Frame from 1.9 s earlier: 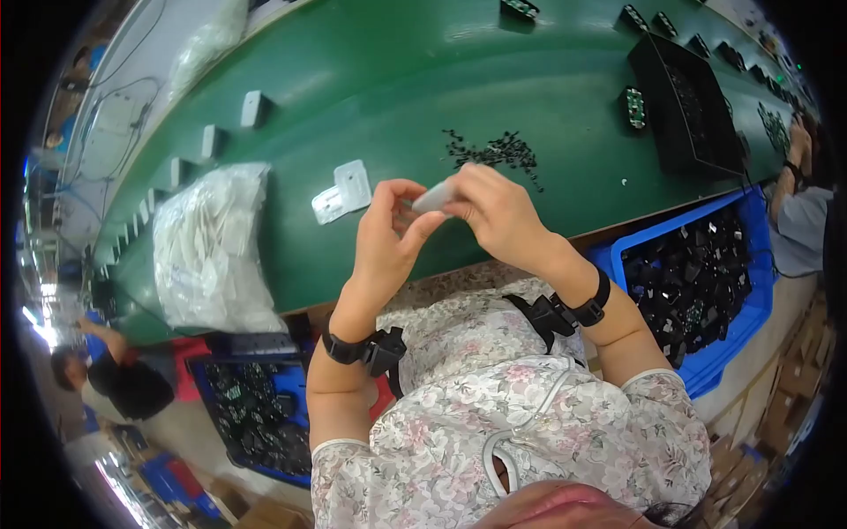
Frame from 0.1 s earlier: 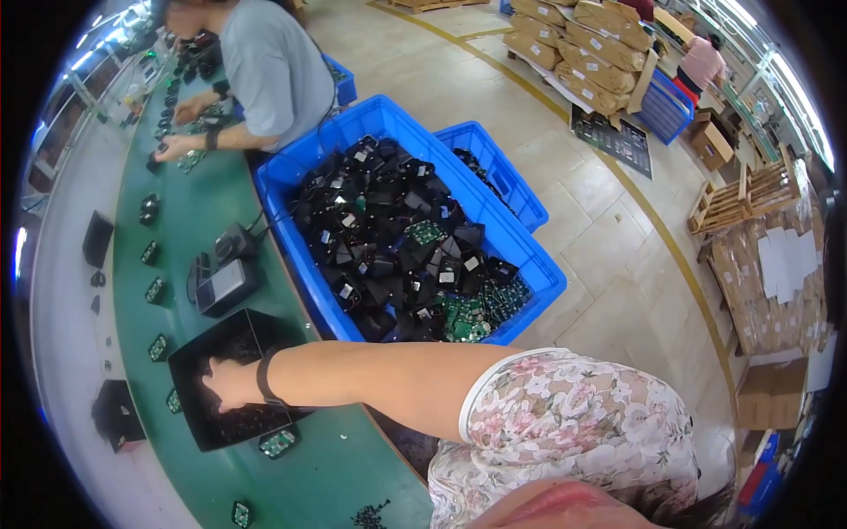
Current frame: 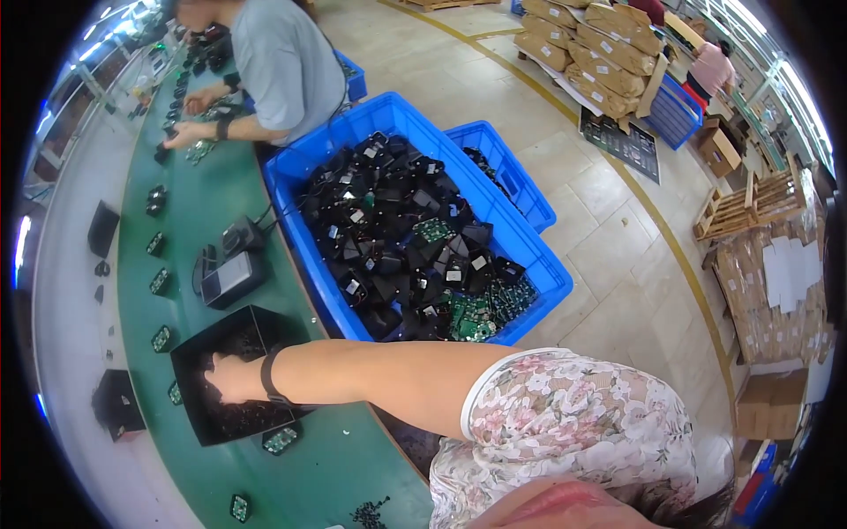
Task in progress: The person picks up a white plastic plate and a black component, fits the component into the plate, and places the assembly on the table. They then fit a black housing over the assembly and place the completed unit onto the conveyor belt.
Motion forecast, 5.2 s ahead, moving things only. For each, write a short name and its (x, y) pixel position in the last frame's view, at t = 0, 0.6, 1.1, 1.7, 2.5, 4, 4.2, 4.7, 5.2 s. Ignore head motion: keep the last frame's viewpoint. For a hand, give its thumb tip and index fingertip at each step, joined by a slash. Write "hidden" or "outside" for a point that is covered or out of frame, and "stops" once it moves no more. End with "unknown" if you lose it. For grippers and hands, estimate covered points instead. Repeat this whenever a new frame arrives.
white plastic plate: hidden outside outside outside (307, 528) outside outside outside outside
handful of small black components: hidden (209, 356) (226, 430) (316, 484) (321, 499) (329, 497) stops
small black component: hidden hidden hidden hidden hidden hidden (333, 497) outside outside
right hand: (226, 407)/(211, 370) (211, 361)/(212, 360) (200, 438)/(210, 436) (314, 494)/(303, 486) (311, 506)/(295, 496) (336, 495)/(328, 497) (329, 494)/(324, 493) outside outside

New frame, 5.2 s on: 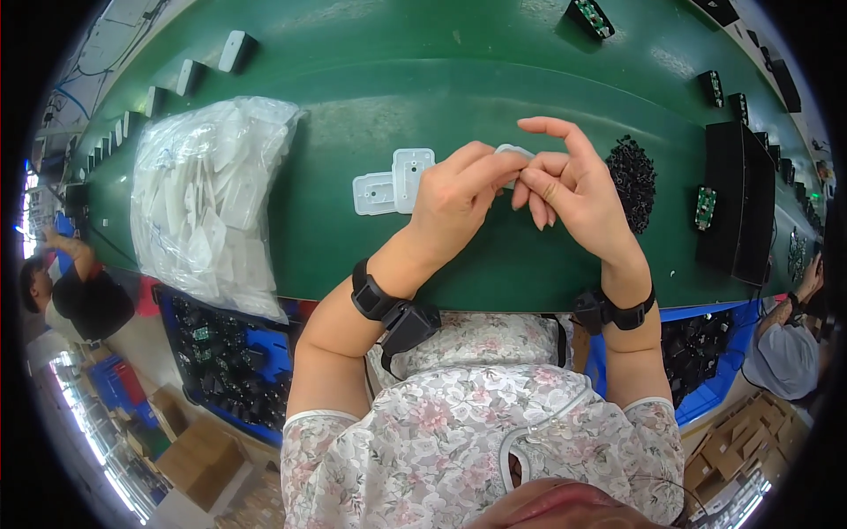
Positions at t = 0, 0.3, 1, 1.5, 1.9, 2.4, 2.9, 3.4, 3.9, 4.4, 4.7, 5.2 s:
white plastic plate: (512, 159) (514, 172) (522, 149) (525, 131) (532, 176) (538, 198) (547, 212) (560, 206) (441, 163) (472, 199) (484, 186) (484, 183)
black housing with circuit board: (588, 19) (588, 19) (588, 19) (588, 19) (588, 19) (588, 19) (588, 19) (588, 19) (588, 19) (588, 19) outside (547, 91)
small black component: (524, 168) (515, 162) (512, 161) hidden hidden hidden hidden hidden hidden (477, 188) (501, 183) (508, 172)
left hand: (501, 170)/(518, 156) (502, 166)/(507, 157) (504, 169)/(501, 138) (460, 150)/(451, 132) (492, 165)/(483, 144) (514, 187)/(509, 161) (530, 194)/(525, 159) (528, 186)/(528, 151) (432, 128)/(436, 118) (474, 217)/(483, 153) (487, 205)/(504, 154) (484, 192)/(498, 147)
right hand: (529, 174)/(520, 129) (535, 166)/(537, 159) (528, 166)/(535, 167) (490, 156)/(495, 150) (507, 176)/(521, 183) (508, 192)/(533, 181) (526, 213)/(543, 208) (534, 212)/(544, 201) (533, 197)/(533, 196) (570, 31)/(595, 17) (537, 6)/outside (564, 98)/(562, 68)

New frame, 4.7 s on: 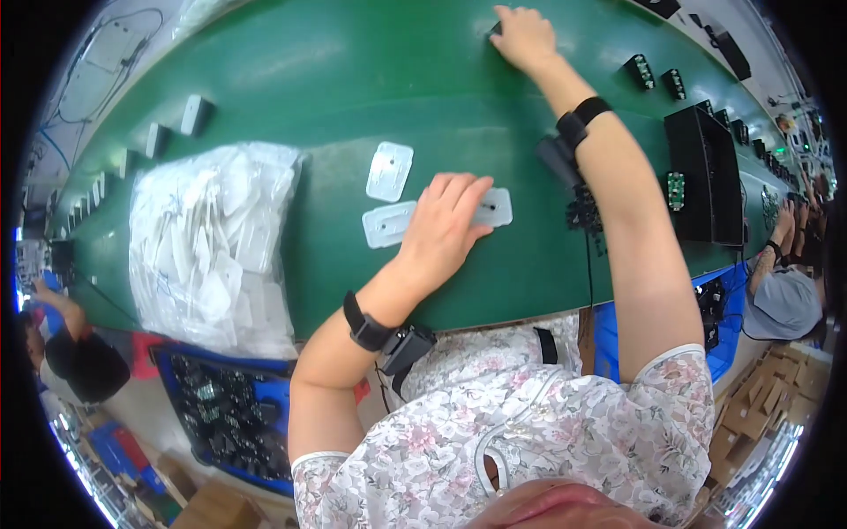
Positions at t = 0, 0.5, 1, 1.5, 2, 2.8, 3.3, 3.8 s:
white plastic plate: (482, 208) (478, 209) (471, 224) hidden hidden (455, 62) stops
white plastic plate: (389, 171) (389, 171) (389, 171) (389, 171) (389, 171) (389, 171) (383, 149) (519, 178)
black housing with circuit board: (499, 32) (516, 120) (472, 209) (466, 218) (502, 179) (457, 70) stops
small black component: hidden hidden hidden hidden hidden hidden (609, 159) (550, 150)
left hand: (479, 228)/(490, 179) (474, 217)/(483, 173) (447, 188)/(468, 166) (440, 216)/(470, 185) (467, 188)/(459, 155) (393, 113)/(351, 108) (382, 139)/(375, 111) (498, 159)/(502, 149)
right hand: (496, 38)/(506, 8) (533, 120)/(528, 94) (510, 197)/(492, 168) (502, 209)/(483, 180) (506, 157)/(494, 131) (600, 175)/(606, 170) (617, 162)/(615, 155) (556, 147)/(549, 137)

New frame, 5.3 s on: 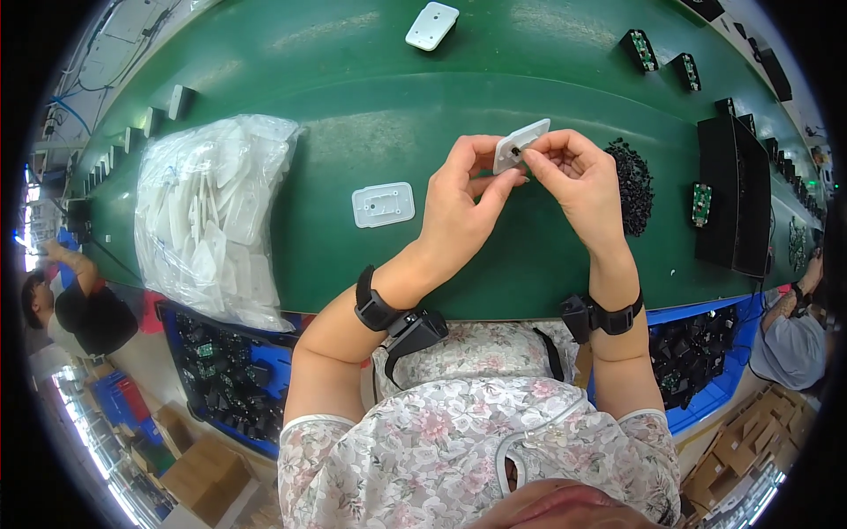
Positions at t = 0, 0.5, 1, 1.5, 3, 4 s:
white plastic plate: (521, 144) (509, 142) (529, 161) (508, 173) hidden hidden
black housing with circuit board: (639, 50) (639, 50) (639, 50) (634, 39) (502, 163) (520, 159)
left hand: (509, 168)/(505, 146) (497, 153)/(490, 147) (506, 155)/(506, 143) (494, 135)/(495, 134) (468, 176)/(497, 143) (492, 167)/(496, 127)
right hand: (526, 155)/(528, 151) (525, 150)/(538, 130) (529, 158)/(548, 155) (615, 28)/(647, 14) (532, 169)/(517, 139) (531, 139)/(513, 118)

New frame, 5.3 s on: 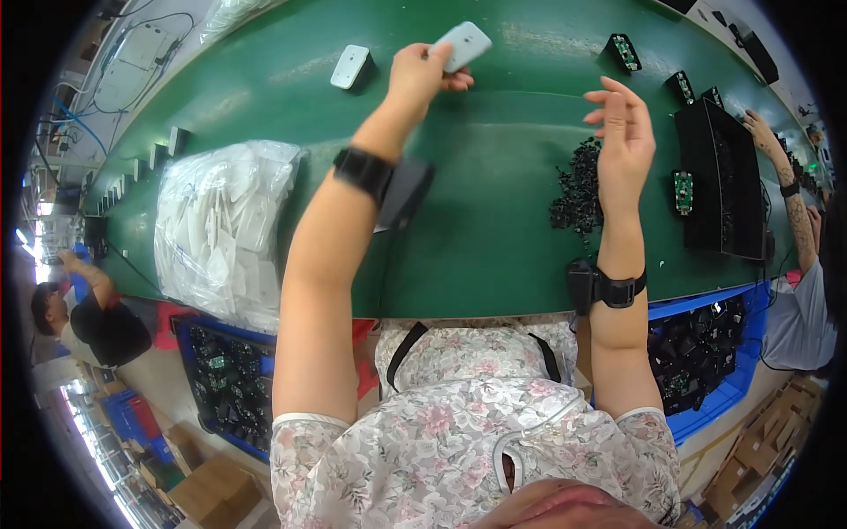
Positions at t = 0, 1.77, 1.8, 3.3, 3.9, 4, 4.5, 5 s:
white plastic plate: (461, 46) (398, 36) stops
white plastic plate: (380, 226) (496, 169) (497, 170) (490, 143) (491, 147) (488, 146) (497, 172) (487, 150)
black housing with circuit board: (462, 60) (407, 44) stops
small black component: hidden (499, 143) (496, 146) (490, 153) (490, 156) (489, 156) (484, 150) (480, 144)
left hand: (448, 44)/(452, 53) (478, 160)/(485, 143) (478, 161)/(484, 146) (480, 159)/(479, 132) (484, 159)/(481, 144) (482, 157)/(480, 141) (486, 175)/(489, 158) (456, 134)/(466, 135)
right hand: (613, 95)/(602, 79) (508, 149)/(507, 147) (506, 151)/(504, 148) (506, 159)/(516, 156) (500, 159)/(510, 162) (507, 156)/(519, 151) (501, 176)/(517, 163) (516, 129)/(521, 119)

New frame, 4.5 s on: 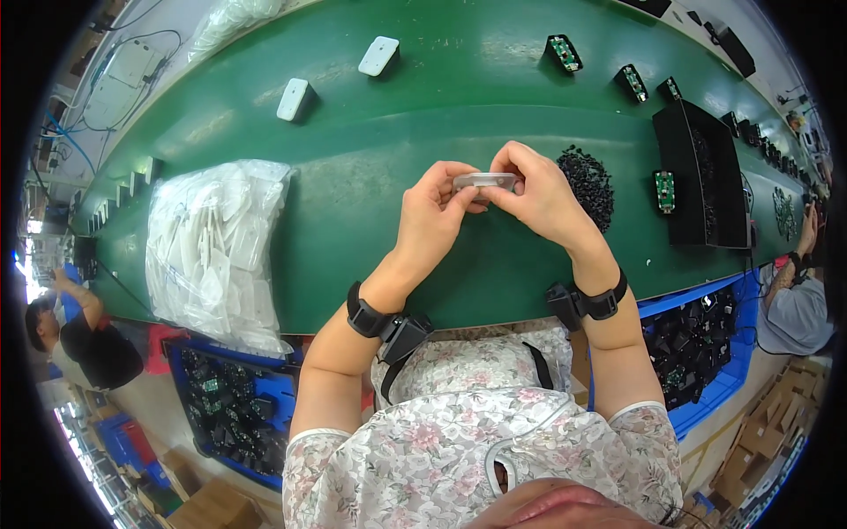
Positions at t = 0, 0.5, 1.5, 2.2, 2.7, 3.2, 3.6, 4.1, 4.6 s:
white plastic plate: (484, 183) (475, 161) (462, 173) (460, 167) (454, 150) (450, 135) (446, 124) (431, 63) (431, 63)
black housing with circuit board: (562, 54) (562, 54) (554, 98) (482, 149) (458, 170) (435, 183) (447, 117) (435, 74) (440, 74)
left hand: (474, 186)/(475, 170) (443, 147)/(452, 148) (444, 188)/(454, 153) (416, 154)/(434, 123) (417, 179)/(445, 154) (417, 199)/(439, 156) (428, 121)/(424, 110) (423, 58)/(417, 76) (390, 63)/(369, 63)
right hand: (488, 187)/(504, 173) (502, 139)/(506, 129) (561, 103)/(561, 75) (498, 168)/(489, 133) (478, 180)/(466, 151) (457, 183)/(446, 166) (487, 141)/(497, 113) (548, 189)/(561, 178) (567, 177)/(573, 174)

